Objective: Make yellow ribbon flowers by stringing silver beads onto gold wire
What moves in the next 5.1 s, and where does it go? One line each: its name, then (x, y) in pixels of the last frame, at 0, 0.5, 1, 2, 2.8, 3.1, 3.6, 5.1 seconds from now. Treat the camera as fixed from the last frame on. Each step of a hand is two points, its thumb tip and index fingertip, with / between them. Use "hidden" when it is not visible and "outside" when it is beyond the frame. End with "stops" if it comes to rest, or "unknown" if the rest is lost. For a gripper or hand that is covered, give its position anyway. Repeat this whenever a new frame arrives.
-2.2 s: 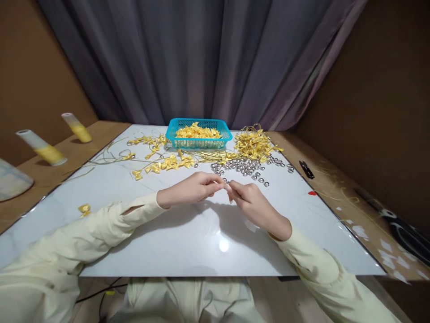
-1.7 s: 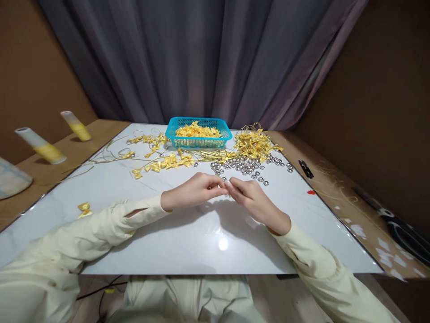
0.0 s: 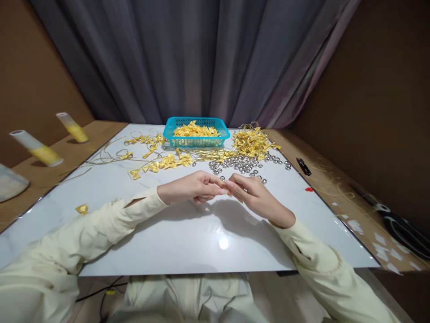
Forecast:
small black thread snips: (304, 166) (304, 166) (304, 166) (304, 166) (304, 204) (266, 210) (258, 202) (280, 218)
thin gold wire: (225, 186) (226, 184) (226, 189) (246, 196) stops
left hand: (231, 193)/(230, 197) (224, 184)/(229, 188) (227, 186)/(226, 192) (251, 194)/(244, 202) (251, 191)/(246, 200) (253, 191)/(247, 199) (256, 189)/(250, 199) (253, 192)/(248, 201)
right hand: (226, 183)/(234, 196) (231, 185)/(239, 194) (226, 193)/(227, 202) unknown

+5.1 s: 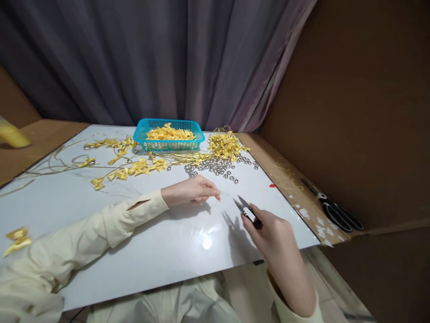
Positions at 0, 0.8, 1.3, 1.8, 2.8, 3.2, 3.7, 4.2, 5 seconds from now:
small black thread snips: (249, 214) (237, 211) (230, 203) (233, 207) (237, 213) (230, 205) (237, 203) (273, 165) (264, 166)
thin gold wire: (220, 196) (220, 197) (220, 197) (220, 197) (219, 196) (219, 196) (219, 197) (209, 191) (199, 202)
left hand: (223, 193)/(220, 202) (224, 194)/(220, 203) (225, 195)/(220, 205) (224, 194)/(219, 203) (224, 194)/(219, 203) (225, 195)/(219, 204) (223, 194)/(219, 203) (215, 187)/(209, 197) (205, 198)/(198, 208)
right hand: (248, 215)/(247, 210) (236, 215)/(236, 214) (230, 208)/(229, 208) (234, 211)/(232, 209) (237, 218)/(237, 221) (231, 209)/(230, 211) (237, 207)/(235, 208) (273, 164)/(279, 165) (208, 201)/(200, 191)

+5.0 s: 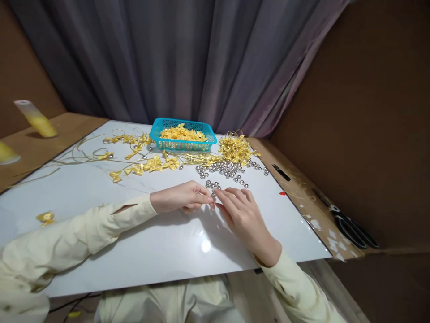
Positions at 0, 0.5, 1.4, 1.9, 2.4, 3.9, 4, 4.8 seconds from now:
left hand: (220, 199)/(211, 209) (217, 193)/(217, 203) (217, 210)/(217, 218) (220, 205)/(215, 215) (217, 204)/(215, 212) (214, 202)/(214, 209) (214, 201)/(213, 209) (214, 195)/(209, 203)
right hand: (221, 203)/(213, 192) (219, 201)/(215, 212) (215, 204)/(215, 214) (213, 211)/(214, 219) (215, 209)/(214, 209) (214, 208)/(208, 210) (212, 210)/(206, 210) (217, 211)/(211, 207)

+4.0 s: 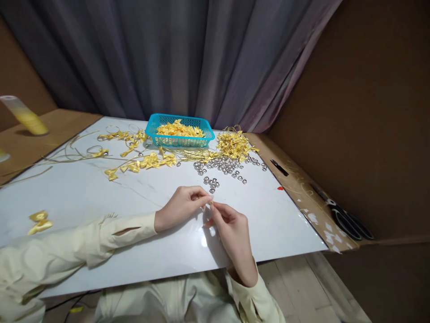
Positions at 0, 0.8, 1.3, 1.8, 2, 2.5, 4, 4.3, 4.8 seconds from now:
thin gold wire: (211, 202) (210, 196) (210, 197) (209, 199) (210, 200) (210, 199) (210, 208) (208, 211) (208, 214)
left hand: (212, 197)/(211, 205) (212, 191)/(207, 199) (213, 194)/(209, 202) (212, 195)/(209, 203) (211, 197)/(209, 205) (210, 196)/(208, 204) (208, 211)/(208, 214) (204, 209)/(206, 215) (205, 211)/(206, 217)
right hand: (211, 206)/(205, 206) (215, 207)/(210, 203) (213, 204)/(209, 202) (213, 203)/(205, 203) (212, 204)/(205, 205) (215, 206)/(208, 203) (215, 211)/(209, 211) (213, 214)/(207, 215) (211, 217)/(206, 221)

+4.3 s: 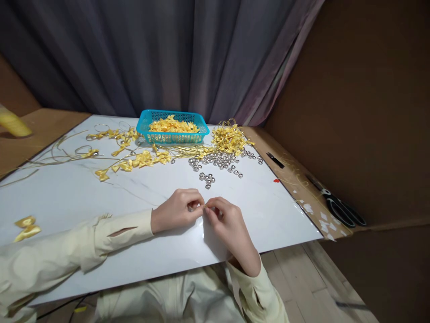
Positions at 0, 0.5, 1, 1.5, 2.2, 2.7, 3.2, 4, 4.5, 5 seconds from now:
left hand: (200, 206)/(202, 212) (201, 208)/(202, 214) (202, 210)/(203, 216) (204, 210)/(203, 214) (207, 205)/(205, 212) (205, 205)/(206, 213) (204, 206)/(209, 213) stops
right hand: (209, 210)/(203, 212) (207, 213)/(202, 217) (208, 215)/(202, 219) (207, 216)/(203, 219) (214, 211)/(208, 213) (211, 208)/(208, 211) (216, 209)/(206, 213) (215, 208)/(206, 211) (220, 210)/(211, 213) (201, 221)/(210, 207)

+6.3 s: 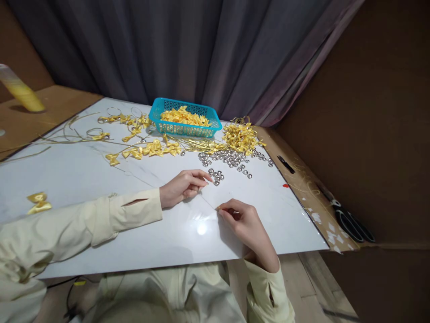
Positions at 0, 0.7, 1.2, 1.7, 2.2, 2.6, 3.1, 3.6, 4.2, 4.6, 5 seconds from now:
small black thread snips: (286, 164) (286, 164) (286, 164) (286, 164) (286, 164) (286, 164) (286, 164) (288, 152) (259, 215) (258, 220) (257, 218)
thin gold wire: (205, 197) (206, 198) (203, 194) (199, 202) (232, 235) (245, 228) (240, 217) (239, 209) (241, 208) (239, 205) (238, 204)
left hand: (208, 186)/(211, 182) (208, 187)/(211, 178) (208, 186)/(210, 178) (213, 192)/(217, 180) (268, 235)/(249, 236) (259, 228)/(241, 235) (251, 211)/(240, 217) (246, 202)/(239, 210) stops
right hand: (223, 210)/(217, 212) (226, 210)/(221, 212) (246, 204)/(245, 203) (217, 210)/(214, 219) (245, 235)/(227, 239) (245, 226)/(245, 237) (288, 163)/(287, 169) (288, 158)/(287, 158) (254, 214)/(247, 229) (250, 209)/(249, 229) (250, 209)/(246, 226)

